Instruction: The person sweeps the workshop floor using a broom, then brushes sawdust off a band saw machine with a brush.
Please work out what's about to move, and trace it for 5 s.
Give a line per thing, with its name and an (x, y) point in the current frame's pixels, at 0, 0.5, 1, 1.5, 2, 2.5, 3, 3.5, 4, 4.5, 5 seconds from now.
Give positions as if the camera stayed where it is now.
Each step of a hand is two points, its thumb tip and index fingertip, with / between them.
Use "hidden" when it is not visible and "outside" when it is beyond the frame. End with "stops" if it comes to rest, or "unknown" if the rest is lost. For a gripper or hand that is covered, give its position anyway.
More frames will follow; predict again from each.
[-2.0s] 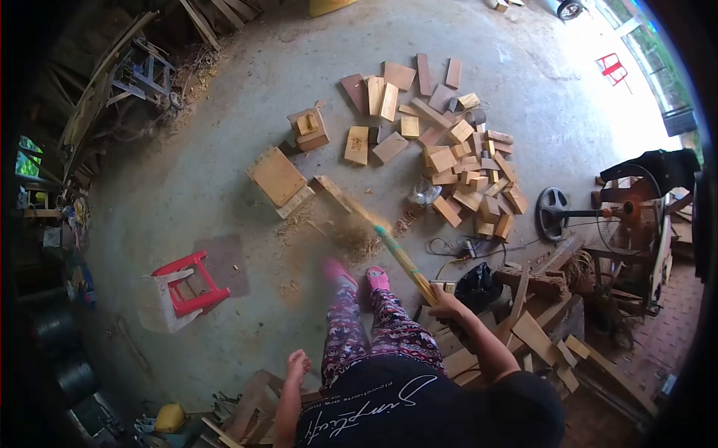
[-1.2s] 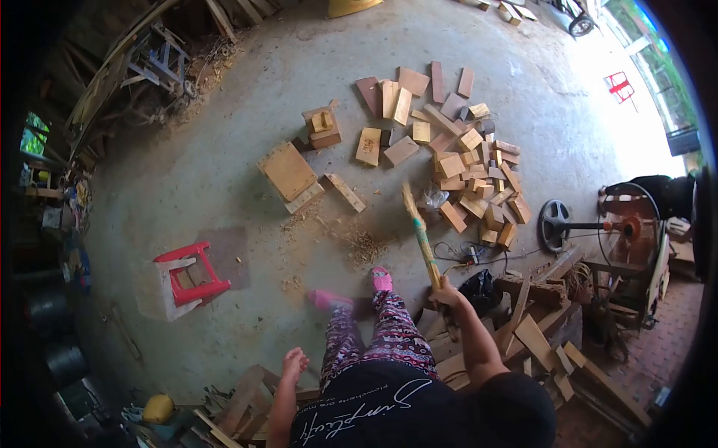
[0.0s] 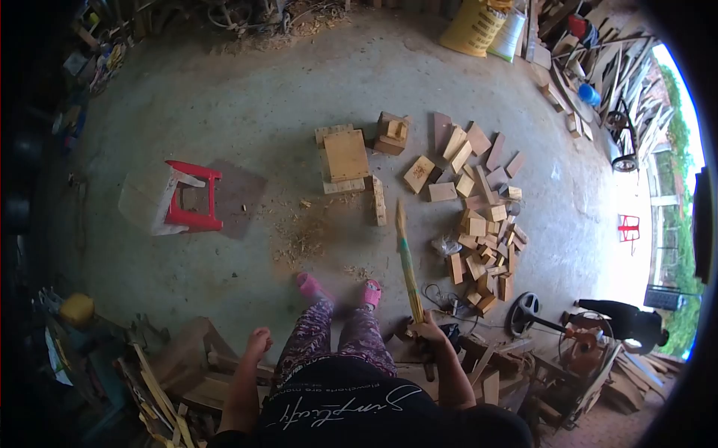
straw broom with green binding: (404, 249) (301, 229) (317, 310) (256, 228) (297, 343) (286, 282) (313, 383) (282, 305) (223, 348) (222, 186) (182, 196)
left hand: (268, 333)/(267, 330) (248, 336)/(247, 334) (260, 337)/(260, 336) (266, 356)/(266, 354) (373, 371)/(375, 371) (385, 383)/(387, 381) (379, 387)/(380, 385) (369, 405)/(370, 403) (305, 380)/(306, 378) (239, 356)/(242, 355) (168, 267)/(171, 266)
right hand: (409, 325)/(415, 311) (334, 284)/(336, 281) (341, 330)/(343, 341) (298, 270)/(303, 273) (370, 307)/(360, 300) (327, 254)/(326, 250) (358, 342)/(351, 336) (327, 281)/(332, 276) (265, 326)/(258, 316) (253, 193)/(256, 191) (218, 202)/(220, 201)

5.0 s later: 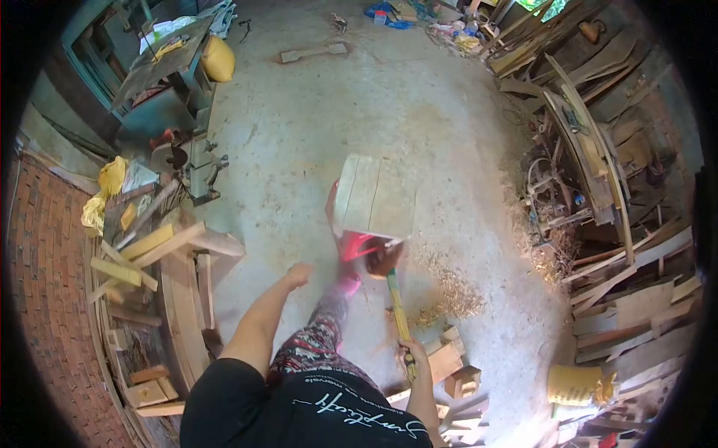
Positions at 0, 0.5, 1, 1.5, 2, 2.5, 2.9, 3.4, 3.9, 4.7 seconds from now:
straw broom with green binding: (394, 287) (414, 275) (411, 285) (404, 289) (306, 230) (420, 231) (301, 165) (436, 185) (308, 118) (414, 113)
red plastic stool with board top: (372, 206) (375, 219) (371, 226) (287, 271) (271, 306) (273, 313) (259, 300) stops
left hand: (311, 273)/(311, 272) (330, 185)/(334, 195) (331, 198)/(343, 205) (246, 275)/(257, 274) (238, 314)/(236, 316) (259, 306)/(233, 307) (274, 261)/(265, 268) (293, 251)/(294, 255) (295, 209)/(294, 221) (272, 162)/(270, 167)
right hand: (400, 341)/(401, 342) (410, 333)/(415, 335) (409, 348)/(414, 348) (406, 372)/(413, 367) (344, 281)/(344, 280) (422, 279)/(423, 276) (342, 210)/(341, 211) (430, 219)/(431, 219) (349, 150)/(353, 152) (401, 145)/(405, 143)

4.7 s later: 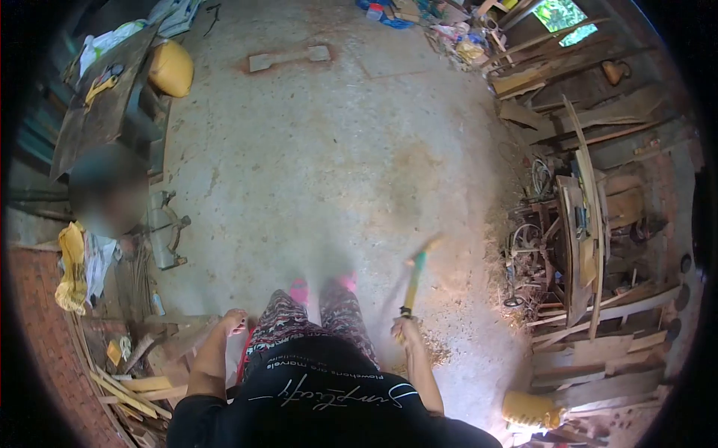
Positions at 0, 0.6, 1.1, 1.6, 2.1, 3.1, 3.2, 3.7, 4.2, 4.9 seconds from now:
straw broom with green binding: (417, 269) (406, 223) (463, 190) (442, 171) (486, 160) (539, 195) (537, 188) (540, 229) (510, 261) (411, 395)
left hand: (247, 314)/(246, 314) (298, 239)/(293, 240) (326, 226)/(321, 226) (352, 164)/(346, 168) (369, 144)/(366, 145) (465, 143)/(455, 143) (466, 144)/(456, 145) (466, 142)/(459, 143) (447, 154)/(444, 154) (457, 205)/(456, 202)
right hand: (396, 319)/(401, 319) (430, 276)/(427, 280) (454, 247)/(451, 249) (461, 215)/(460, 217) (476, 194)/(479, 197) (521, 210)/(525, 214) (527, 215)/(528, 217) (520, 236)/(522, 238) (485, 258)/(481, 266) (405, 377)/(405, 382)

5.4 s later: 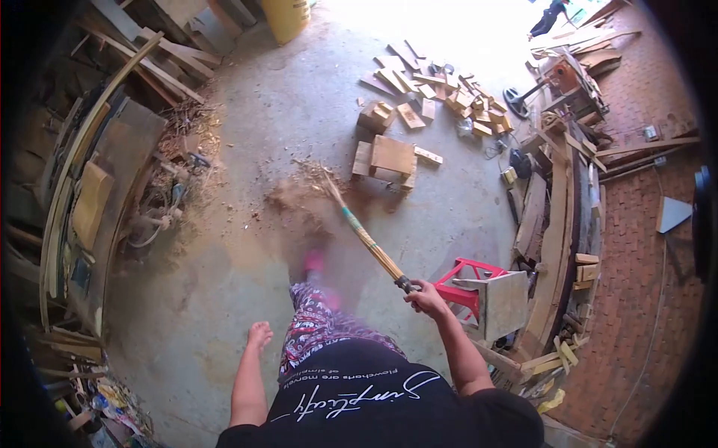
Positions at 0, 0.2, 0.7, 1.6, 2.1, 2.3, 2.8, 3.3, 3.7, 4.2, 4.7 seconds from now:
straw broom with green binding: (353, 222) (418, 217) (408, 188) (466, 123) (473, 120) (436, 104) (443, 95) (457, 94) (466, 105) (475, 105) (465, 113)
left hand: (268, 323)/(267, 325) (279, 296)/(279, 296) (310, 252)/(310, 254) (405, 228)/(406, 230) (404, 191)/(404, 193) (400, 170)/(399, 172) (416, 188)/(415, 191) (452, 176)/(450, 179) (454, 210)/(452, 211) (455, 187)/(452, 189) (476, 222)/(474, 224)
right hand: (407, 299)/(407, 286) (453, 290)/(455, 279) (473, 242)/(470, 233) (523, 150)/(516, 145) (502, 134)/(501, 134) (503, 119)/(494, 113) (507, 102)/(498, 98) (512, 101)/(503, 96) (517, 111)/(508, 107) (529, 122)/(521, 118) (495, 120)/(491, 120)

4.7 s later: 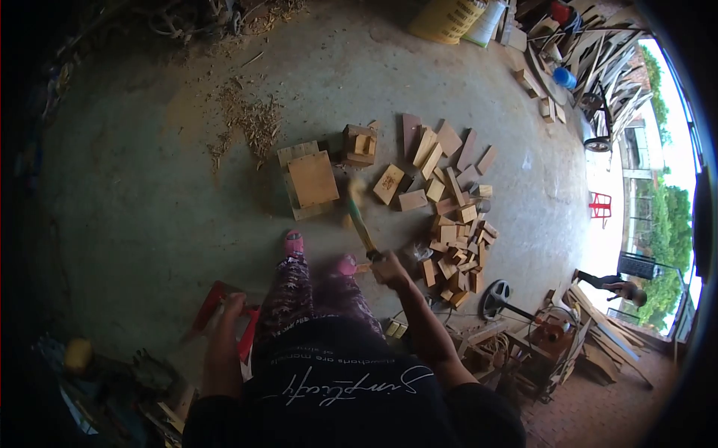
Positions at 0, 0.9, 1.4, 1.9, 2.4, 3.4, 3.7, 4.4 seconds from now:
straw broom with green binding: (356, 215) (340, 222) (345, 281) (333, 277) (327, 241) (336, 257) (350, 258) (291, 127)
small wooden stool: (311, 179) (311, 179) (311, 179) (311, 179) (311, 179) (310, 179) (302, 176) (248, 145)
left hand: (244, 294)/(244, 295) (236, 260)/(236, 260) (244, 267)/(244, 266) (222, 285)/(222, 283) (265, 194)/(262, 200) (294, 184)/(295, 185) (276, 174)/(281, 175) (223, 156)/(228, 158)
right hand: (374, 264)/(375, 259) (367, 285)/(368, 282) (363, 349)/(362, 341) (340, 357)/(348, 348) (320, 311)/(330, 313) (318, 301)/(326, 307) (326, 306)/(333, 311) (309, 181)/(317, 178)

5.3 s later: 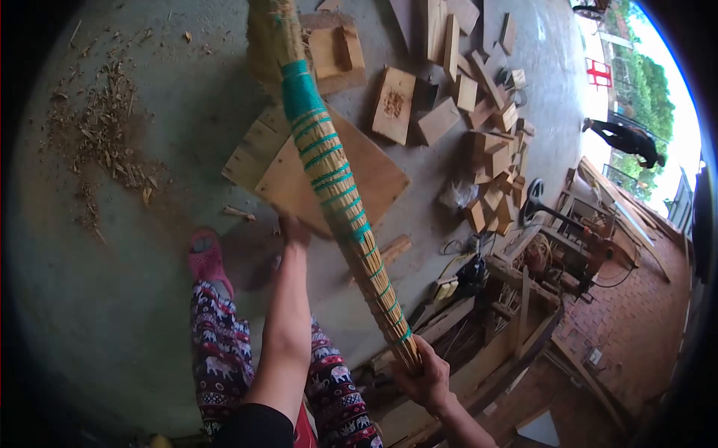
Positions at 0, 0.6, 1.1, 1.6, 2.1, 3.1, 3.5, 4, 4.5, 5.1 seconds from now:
straw broom with green binding: (317, 140) (347, 308) (328, 432) hidden hidden hidden hidden hidden hidden hidden
small wooden stool: (328, 174) (294, 207) (294, 207) (294, 207) (294, 207) (294, 207) (294, 207) hidden hidden hidden
left hand: (277, 202)/(299, 194) (172, 315)/(175, 315) (150, 417)/(153, 409) outside/(161, 442) outside outside outside outside unknown
right hand: (396, 366)/(413, 337) outside/(438, 438) outside unknown

